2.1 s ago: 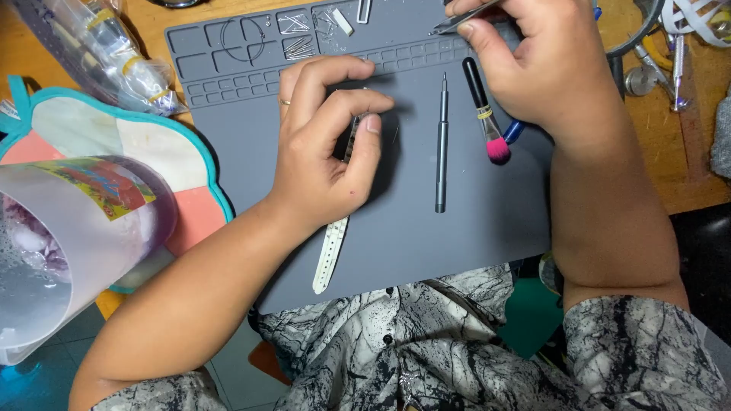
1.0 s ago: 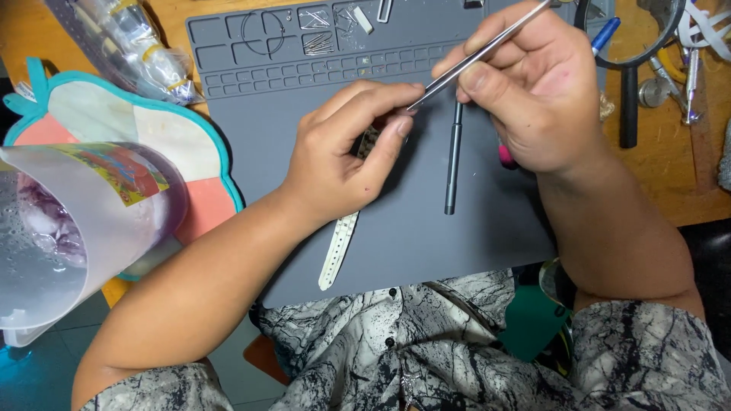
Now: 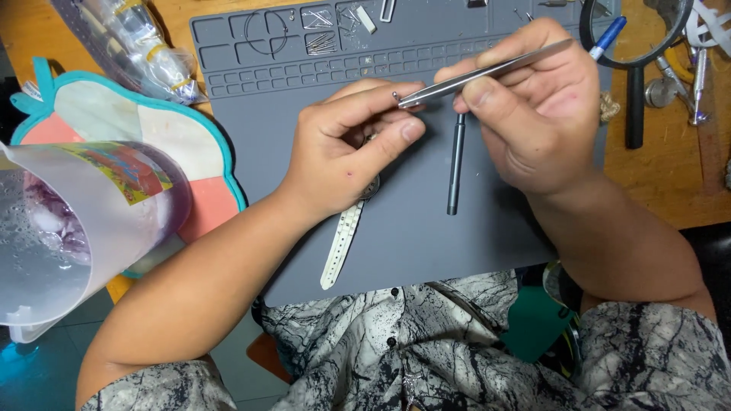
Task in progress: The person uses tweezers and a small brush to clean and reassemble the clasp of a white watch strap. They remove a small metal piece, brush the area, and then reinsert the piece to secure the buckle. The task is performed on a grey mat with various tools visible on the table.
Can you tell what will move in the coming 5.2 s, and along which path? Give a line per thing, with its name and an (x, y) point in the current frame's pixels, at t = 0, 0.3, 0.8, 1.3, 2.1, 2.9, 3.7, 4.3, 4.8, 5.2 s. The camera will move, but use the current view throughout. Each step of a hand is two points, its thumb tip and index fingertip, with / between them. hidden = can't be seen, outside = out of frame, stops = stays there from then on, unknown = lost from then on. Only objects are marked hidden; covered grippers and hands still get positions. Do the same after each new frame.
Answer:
metal tweezers: (485, 73) (443, 103) (383, 125) (392, 162) (382, 178) (384, 173) (407, 115) (461, 113) (568, 29) (558, 38)
small brush with pink bristles and black handle: hidden hidden (503, 103) (509, 91) (507, 63) (506, 81) (474, 56) stops
wristwatch with white strap: (368, 183) (368, 183) (368, 183) (368, 183) (368, 183) (368, 183) (368, 183) (368, 183) (367, 171) (357, 172)
small metal buckle tongue: (397, 98) (372, 79) (377, 56) (409, 94) (399, 95) (402, 93) (367, 57) (378, 103) (472, 31) (458, 58)
left hand: (412, 126)/(416, 91) (390, 106)/(396, 88) (377, 87)/(372, 97) (406, 122)/(398, 132) (406, 128)/(395, 144) (402, 123)/(395, 138) (379, 92)/(378, 83) (397, 123)/(389, 118) (419, 131)/(384, 84) (400, 133)/(390, 92)
right hand: (465, 84)/(484, 61) (430, 116)/(446, 100) (492, 103)/(497, 61) (529, 81)/(535, 54) (532, 50)/(539, 31) (529, 61)/(534, 45) (464, 88)/(473, 17) (439, 122)/(431, 105) (520, 36)/(514, 41) (507, 42)/(507, 53)

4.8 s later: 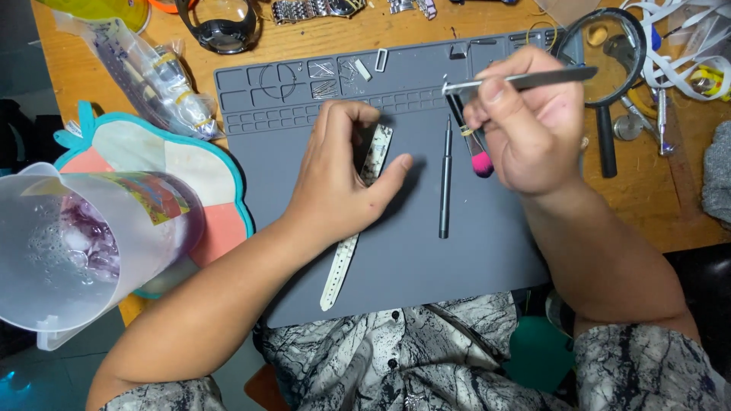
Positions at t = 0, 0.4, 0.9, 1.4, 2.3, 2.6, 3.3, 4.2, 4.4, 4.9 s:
metal tweezers: (521, 81) (513, 88) (489, 97) (467, 128) (455, 134) (453, 137) (454, 132) (471, 114) (476, 95) (437, 154)
wristwatch with white strap: (361, 196) (354, 199) (365, 185) (378, 199) (378, 199) (382, 205) (380, 203) (376, 196) (357, 205) (358, 201)
small metal buckle tongue: (445, 82) (435, 103) (430, 150) (434, 190) (431, 194) (434, 198) (430, 192) (427, 180) (398, 128) (392, 119)
left hand: (406, 162)/(376, 124) (391, 165)/(382, 130) (402, 182)/(396, 164) (423, 205)/(420, 184) (425, 210)/(425, 183) (427, 216)/(431, 190) (428, 212)/(429, 184) (425, 201)/(420, 171) (403, 151)/(392, 129) (403, 142)/(384, 129)
right hand: (483, 86)/(480, 90) (473, 91)/(475, 100) (454, 122)/(451, 131) (450, 158)/(445, 168) (442, 166)/(443, 175) (441, 168)/(448, 180) (441, 160)/(440, 170) (456, 131)/(454, 146) (456, 110)/(455, 111) (415, 164)/(411, 158)

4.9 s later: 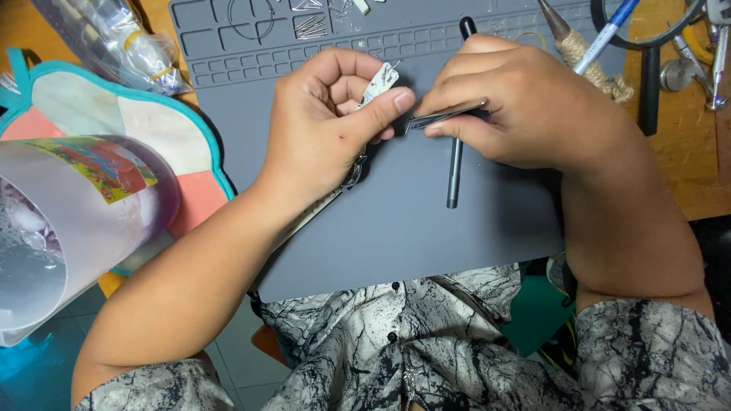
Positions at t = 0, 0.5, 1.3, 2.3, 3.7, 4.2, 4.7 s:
metal tweezers: (450, 112) (441, 106) (503, 45) (494, 46) (489, 56) (493, 57) (519, 94)
small metal buckle tongue: (395, 66) (384, 64) (405, 73) (409, 79) (407, 93) (407, 97) (401, 101)
thin metal spring bar: (407, 129) (402, 127) (421, 99) (416, 98) (411, 110) (408, 115) (398, 127)
left hand: (409, 97)/(386, 80) (402, 96)/(375, 98) (387, 91)/(392, 105) (392, 98)/(392, 112) (393, 106)/(403, 118) (394, 107)/(402, 122) (389, 108)/(399, 132)
right hand: (423, 125)/(418, 117) (420, 118)/(422, 112) (464, 61)/(462, 75) (456, 59)/(456, 74) (451, 65)/(453, 82) (448, 73)/(449, 83) (465, 127)/(458, 90)

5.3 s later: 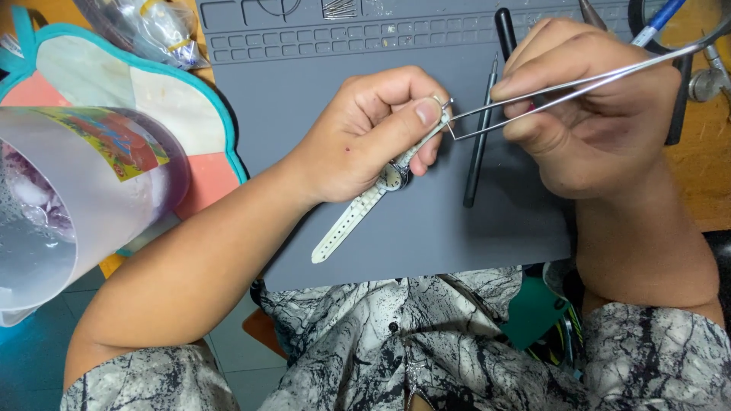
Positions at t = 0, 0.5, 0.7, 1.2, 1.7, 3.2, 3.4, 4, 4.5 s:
metal tweezers: (577, 89) (584, 90) (596, 65) (517, 132) (523, 138) outside (461, 99) (474, 93) (474, 93)
wristwatch with white strap: (394, 176) (394, 176) (399, 184) (394, 180) (392, 182) (398, 170) (397, 170) (396, 159) (400, 158)
small metal buckle tongue: (449, 103) (449, 102) (463, 129) (460, 126) (466, 137) (463, 111) (460, 102) (450, 76) (450, 73)
thin metal spring bar: (451, 130) (453, 128) (464, 152) (459, 150) hidden hidden hidden hidden hidden
left hand: (436, 108)/(439, 131) (436, 108)/(444, 130) (446, 128)/(451, 150) (447, 129)/(438, 153) (453, 142)/(443, 169) (448, 123)/(449, 127) (443, 114)/(439, 124) (437, 92)/(430, 106) (434, 91)/(429, 103)
right hand: (509, 125)/(499, 88) (510, 125)/(510, 84) (537, 81)/(535, 48) (453, 172)/(455, 97) (449, 164)/(452, 121) outside (472, 105)/(450, 86) unknown

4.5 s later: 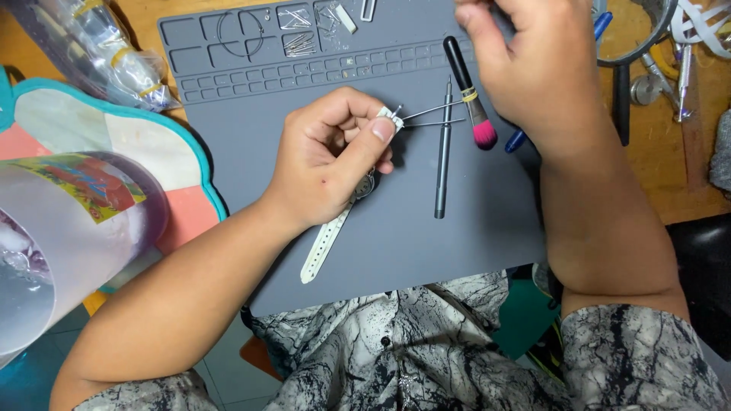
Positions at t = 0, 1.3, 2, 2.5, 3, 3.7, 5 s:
wristwatch with white strap: (361, 186) (371, 185) (372, 185) (369, 188) (351, 196) (352, 198) (349, 210)
small metal buckle tongue: (399, 108) (401, 108) (405, 109) (408, 109) (412, 124) (410, 122) (409, 156)
U-shaped metal buckle frame: hidden (489, 136) (500, 127) (483, 142) (437, 125) (425, 124) (427, 141)
left hand: (385, 125)/(383, 135) (394, 126)/(389, 135) (397, 127)/(391, 136) (395, 127)/(393, 137) (394, 138)/(397, 145) (392, 133)/(403, 137) (392, 163)/(412, 165)
right hand: (466, 22)/(463, 31) (494, 126)/(521, 140) (517, 127)/(517, 138) (505, 138)/(496, 140) (451, 120)/(443, 115) (438, 122)/(412, 111) (422, 129)/(425, 139)

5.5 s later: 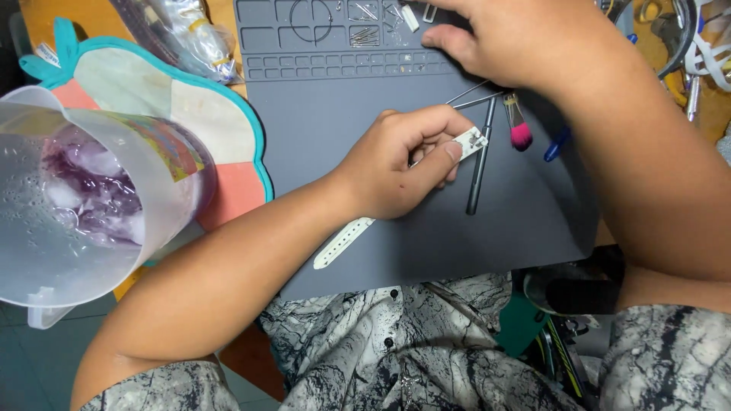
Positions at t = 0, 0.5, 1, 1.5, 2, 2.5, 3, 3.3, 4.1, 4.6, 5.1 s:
small brush with pink bristles and black handle: (509, 100) (509, 100) (509, 100) (509, 100) (509, 100) (509, 100) (563, 94) (644, 51) (584, 83) (593, 94) (574, 101)
wristwatch with white strap: (405, 192) (403, 180) (409, 178) (424, 161) (423, 184) stops
small metal buckle tongue: (475, 139) (460, 117) (465, 104) hidden hidden hidden hidden hidden hidden hidden hidden
U-shaped metal buckle frame: (474, 141) (467, 148) (461, 155) stops
white strap keeper loop: (410, 18) (448, 43) (497, 74) (520, 53) (482, 121) (457, 98) (453, 84) (458, 89) (458, 96) (468, 112) (467, 110)
left hand: (455, 147)/(472, 152) (446, 125)/(461, 129) (456, 119)/(464, 109) (456, 129)/(462, 76) (470, 123)/(489, 106) (460, 113)/(469, 105) (453, 99)/(460, 63) (460, 118)/(466, 70) (461, 123)/(466, 77) (472, 128)/(477, 102) (470, 126)/(475, 94)

